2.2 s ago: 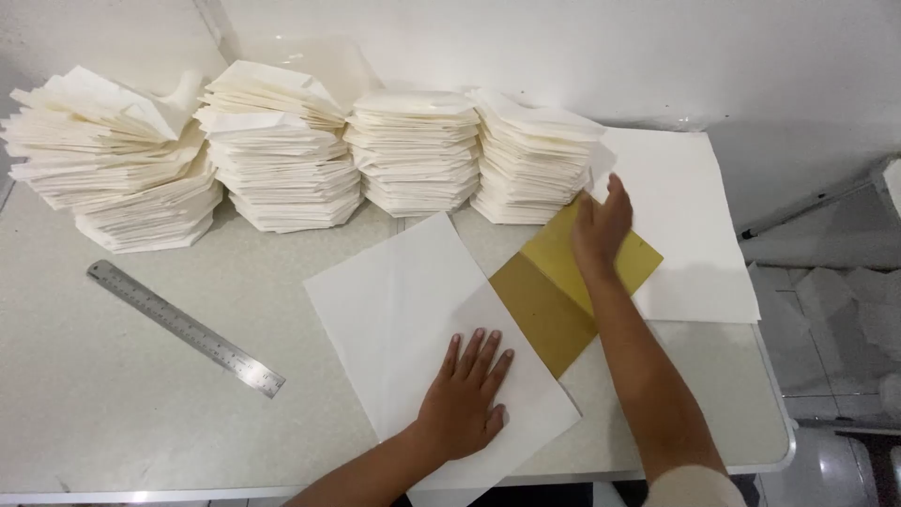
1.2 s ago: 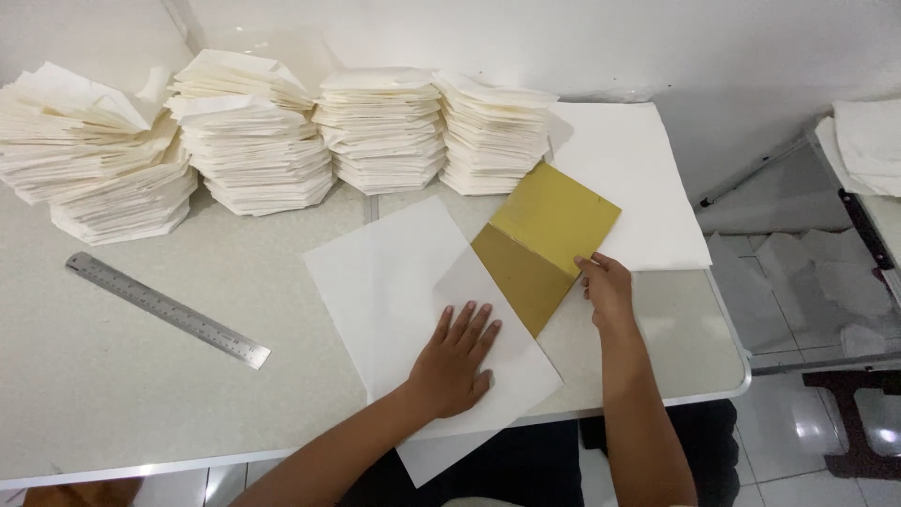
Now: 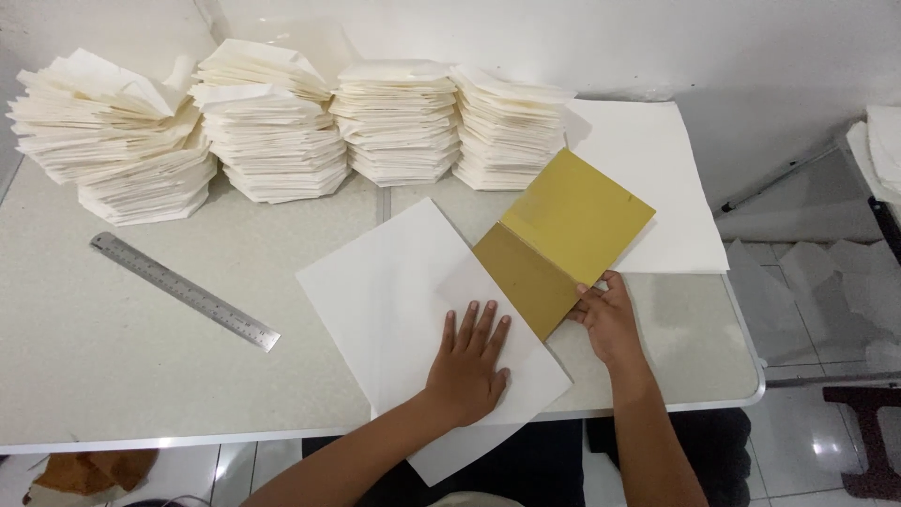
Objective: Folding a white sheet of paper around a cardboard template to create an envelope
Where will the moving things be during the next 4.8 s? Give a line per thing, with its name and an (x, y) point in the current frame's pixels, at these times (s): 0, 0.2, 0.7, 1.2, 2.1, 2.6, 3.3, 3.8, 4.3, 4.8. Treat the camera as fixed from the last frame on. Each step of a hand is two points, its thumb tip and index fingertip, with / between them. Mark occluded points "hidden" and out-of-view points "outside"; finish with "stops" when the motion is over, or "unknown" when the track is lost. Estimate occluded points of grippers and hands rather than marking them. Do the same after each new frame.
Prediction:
yellow-brown cardboard template: (541, 259) (540, 260) (535, 260) (527, 260) (495, 255) (498, 251) (488, 243) (500, 248) (467, 248) (455, 246)
white sheet of paper: (429, 332) (430, 334) (429, 337) (425, 341) (419, 362) (421, 351) (429, 332) (439, 338) (438, 341) (430, 341)
left hand: (509, 368)/(508, 318) (511, 367)/(508, 317) (509, 365)/(507, 318) (509, 369)/(503, 320) (476, 354)/(475, 300) (521, 358)/(532, 330) (532, 296)/(530, 293) (457, 267)/(448, 239) (422, 273)/(406, 247) (410, 255)/(397, 241)
right hand: (578, 284)/(586, 273) (576, 283)/(586, 272) (562, 280)/(594, 243) (564, 260)/(559, 256) (535, 238)/(527, 239) (539, 234)/(525, 245) (534, 242)/(530, 237) (542, 236)/(546, 268) (527, 240)/(521, 263) (513, 236)/(507, 256)

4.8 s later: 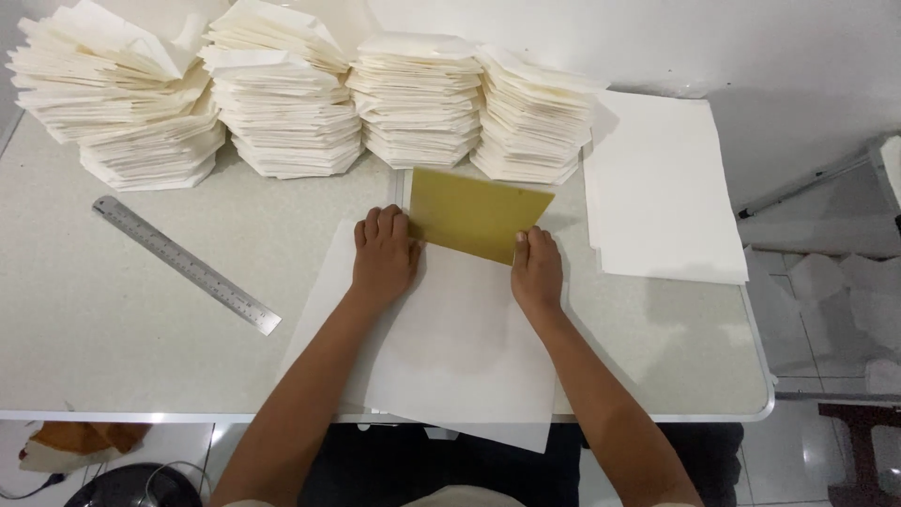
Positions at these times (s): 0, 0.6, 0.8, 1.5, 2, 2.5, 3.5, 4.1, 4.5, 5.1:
white sheet of paper: (434, 332) (434, 332) (432, 333) (448, 329) (456, 331) (457, 330) (459, 330) (458, 331) stops
left hand: (418, 243)/(406, 228) (407, 233)/(406, 230) (404, 236)/(405, 230) (397, 233)/(402, 230) (404, 240)/(408, 237) (408, 242)/(414, 238) stops
right hand: (527, 231)/(519, 251) (510, 281)/(525, 239) (511, 282)/(527, 236) (528, 257)/(529, 225) (536, 257)/(534, 231) (535, 256)/(532, 239) (512, 253)/(524, 243) (506, 256)/(512, 252) (513, 258)/(513, 253) (519, 262)/(522, 248)

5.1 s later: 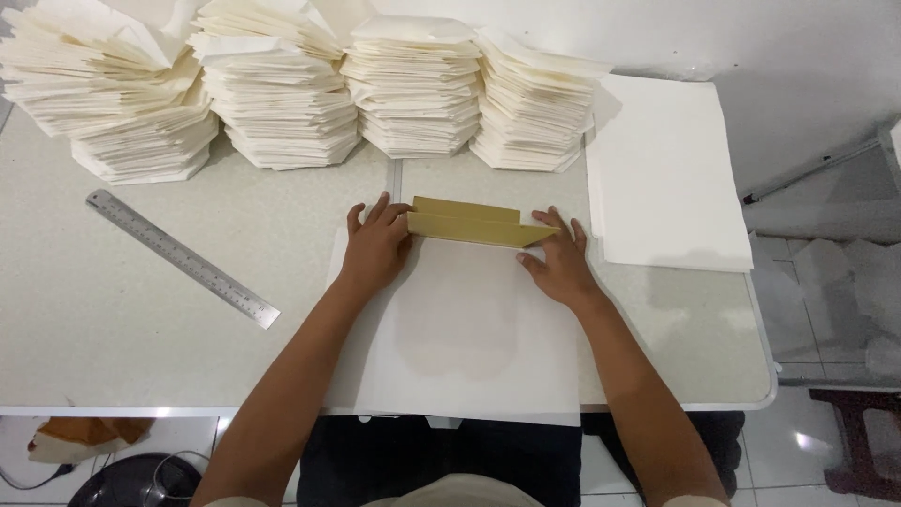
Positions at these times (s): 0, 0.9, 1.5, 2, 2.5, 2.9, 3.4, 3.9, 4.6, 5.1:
yellow-brown cardboard template: (469, 231) (385, 168) (251, 151) (471, 262) (468, 267) (470, 270) (469, 264) (471, 275) (466, 276) (464, 251)
white sheet of paper: (453, 328) (442, 314) (472, 341) (466, 379) (464, 383) (463, 386) (462, 378) (457, 380) stops
left hand: (409, 237)/(415, 225) (335, 181)/(314, 175) (143, 167)/(104, 129) (423, 235)/(418, 226) (412, 242)/(414, 231) (416, 247)/(416, 232) (417, 239)/(418, 219) (423, 319)/(411, 251) (423, 311)/(415, 252) (424, 298)/(417, 253)
right hand: (520, 252)/(522, 239) (515, 252)/(520, 245) (463, 314)/(462, 269) (550, 278)/(539, 255) (508, 294)/(512, 261) (525, 305)/(510, 273) (526, 303)/(510, 270) (527, 294)/(517, 248) (514, 294)/(510, 258) (523, 286)/(506, 237)

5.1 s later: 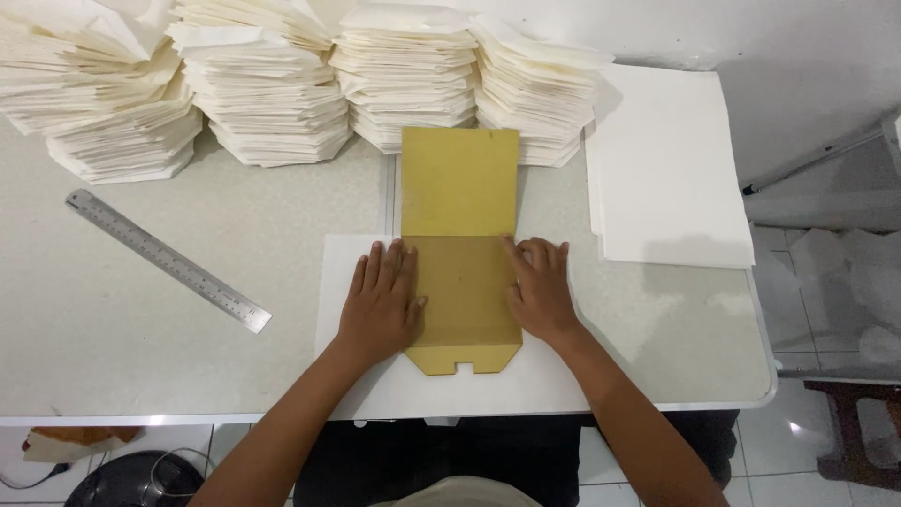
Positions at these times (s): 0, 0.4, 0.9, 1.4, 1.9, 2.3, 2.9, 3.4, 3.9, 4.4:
yellow-brown cardboard template: (460, 251) (461, 246) (460, 246) (456, 249) (456, 249) (457, 249) (455, 249) (455, 250) (459, 250) (463, 229)
white sheet of paper: (450, 386) (452, 382) (450, 383) (448, 384) (449, 386) (450, 386) (448, 385) (449, 386) (473, 385) (452, 355)
left hand: (420, 300)/(412, 254) (419, 286)/(413, 239) (416, 309)/(409, 255) (408, 319)/(407, 262) (406, 311)/(406, 260) (404, 307)/(406, 260) (399, 293)/(363, 232) (394, 290)/(351, 260) (418, 289)/(409, 305) (459, 314)/(455, 316)
right hand: (521, 286)/(504, 236) (523, 295)/(507, 257) (522, 297)/(506, 264) (520, 299)/(503, 268) (525, 305)/(503, 272) (525, 308)/(499, 273) (520, 307)/(499, 276) (516, 310)/(499, 278) stops

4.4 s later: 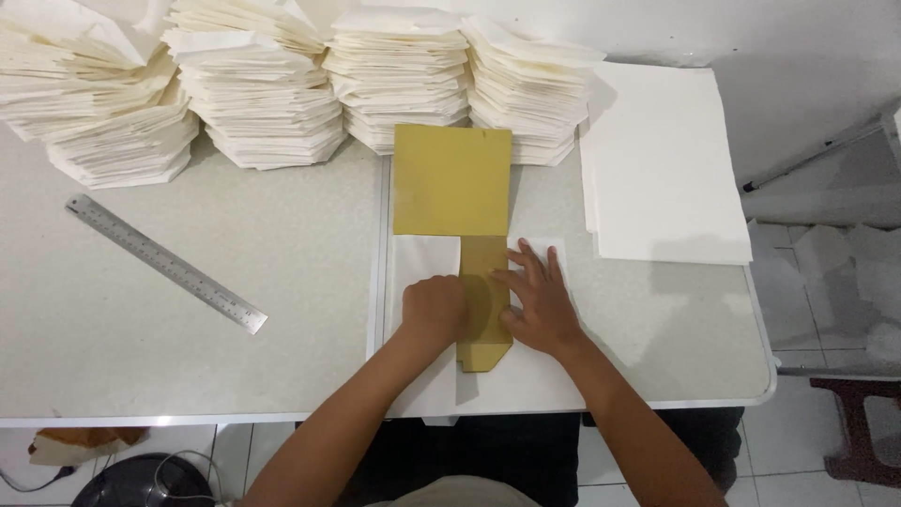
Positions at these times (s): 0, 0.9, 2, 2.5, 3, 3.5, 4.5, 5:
white sheet of paper: (448, 355) (450, 343) (447, 331) (448, 330) (449, 330) (450, 328) (455, 347) (456, 348)
left hand: (454, 314)/(451, 316) (428, 344)/(456, 319) (402, 397)/(400, 275) (402, 270)/(372, 195) (408, 370)/(378, 257) (411, 401)/(422, 279) (470, 317)/(453, 260) (466, 315)/(452, 262)
right hand: (507, 308)/(493, 279) (473, 312)/(489, 278) (453, 301)/(487, 276) (453, 301)/(487, 277) (454, 302)/(487, 277) (453, 295)/(488, 272) (515, 281)/(549, 232) (551, 257)/(549, 272)

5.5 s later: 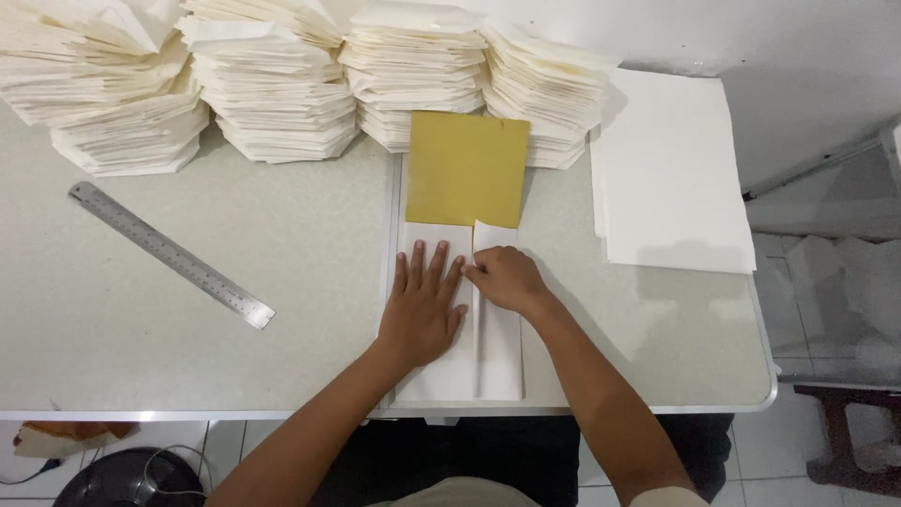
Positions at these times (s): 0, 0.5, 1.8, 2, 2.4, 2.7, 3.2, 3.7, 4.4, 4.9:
left hand: (463, 304)/(462, 260) (456, 300)/(458, 260) (474, 318)/(469, 265) (485, 338)/(471, 265) (484, 367)/(469, 267) (483, 370)/(469, 267) (484, 366)/(460, 260) (489, 342)/(463, 261) (463, 307)/(462, 264) (475, 323)/(465, 265)
right hand: (470, 266)/(483, 286) (459, 305)/(469, 325) (507, 250)/(539, 230) (480, 324)/(519, 246) (500, 406)/(522, 290) (495, 300)/(515, 250) (458, 270)/(449, 237) (464, 271)/(456, 239) (498, 394)/(494, 323) (477, 272)/(526, 212)

